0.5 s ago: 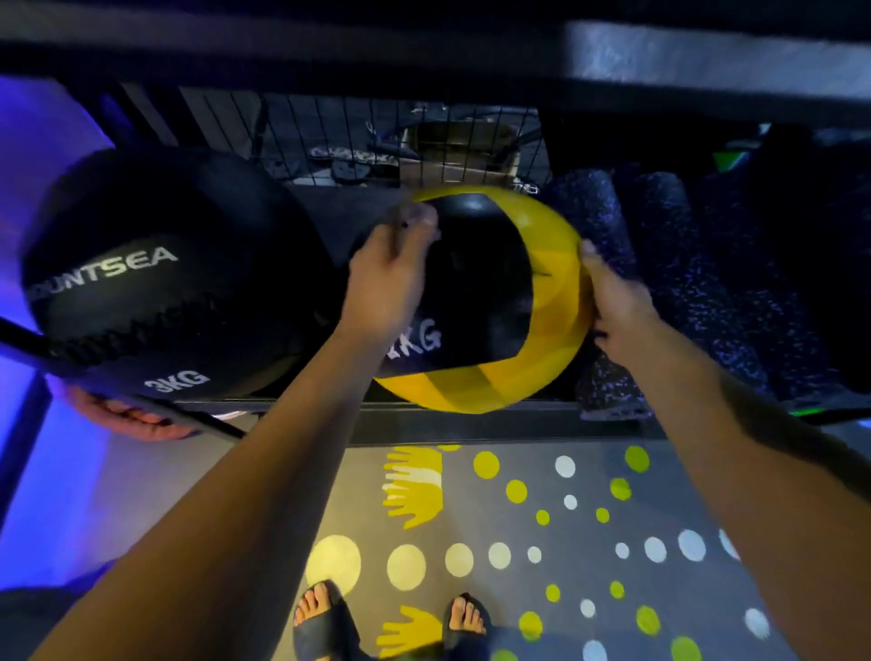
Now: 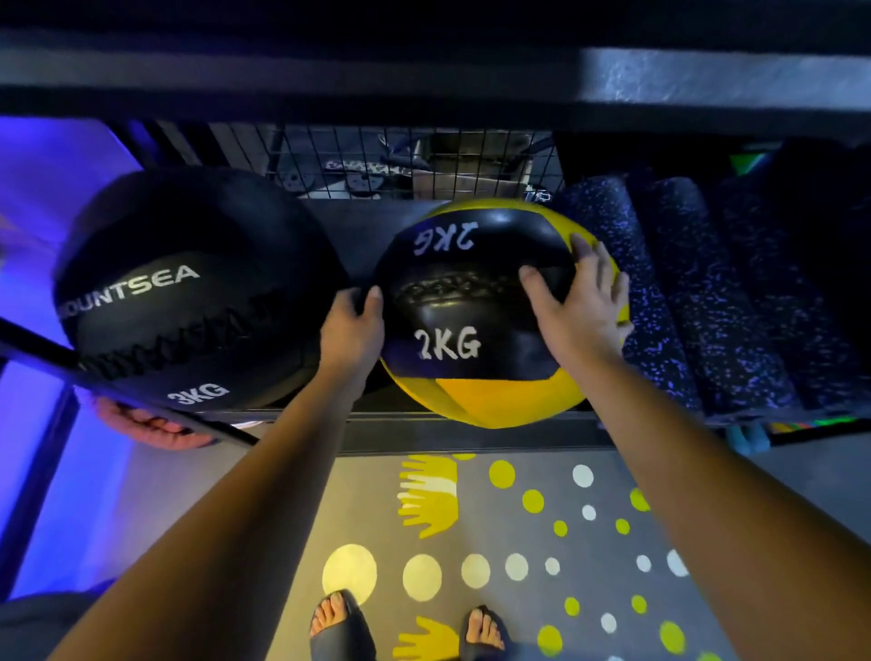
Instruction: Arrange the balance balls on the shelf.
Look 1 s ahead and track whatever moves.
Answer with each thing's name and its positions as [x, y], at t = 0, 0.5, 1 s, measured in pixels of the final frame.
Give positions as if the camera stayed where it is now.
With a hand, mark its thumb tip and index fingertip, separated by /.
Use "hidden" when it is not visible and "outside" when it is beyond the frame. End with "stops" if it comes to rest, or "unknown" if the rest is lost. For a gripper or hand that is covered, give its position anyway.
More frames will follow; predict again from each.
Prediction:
yellow and black 2 kg medicine ball: [495, 313] [497, 310] [470, 281]
left hand: [374, 288]/[361, 293] [372, 278]/[386, 303] [381, 306]/[358, 285]
right hand: [530, 266]/[576, 237] [577, 242]/[608, 261] [559, 272]/[587, 270]

